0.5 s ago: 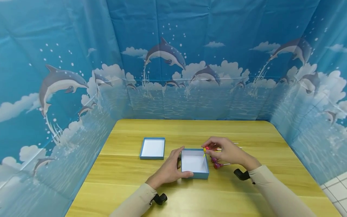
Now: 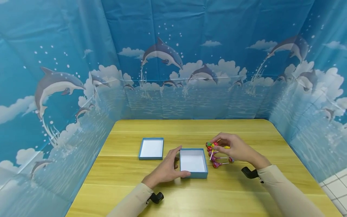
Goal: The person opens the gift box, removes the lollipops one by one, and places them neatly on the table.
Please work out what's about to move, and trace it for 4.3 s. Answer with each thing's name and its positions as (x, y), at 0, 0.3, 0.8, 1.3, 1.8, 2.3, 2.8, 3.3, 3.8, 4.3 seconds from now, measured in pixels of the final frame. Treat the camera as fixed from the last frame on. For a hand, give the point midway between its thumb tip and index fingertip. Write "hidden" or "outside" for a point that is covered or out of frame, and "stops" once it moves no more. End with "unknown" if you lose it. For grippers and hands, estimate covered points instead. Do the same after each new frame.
red and yellow lollipop: (214, 146) (220, 145) (226, 152) (234, 162) (235, 166) stops
right hand: (217, 146) (222, 146) (229, 153) (237, 162) (238, 167) (237, 168) (237, 166) (238, 165) stops

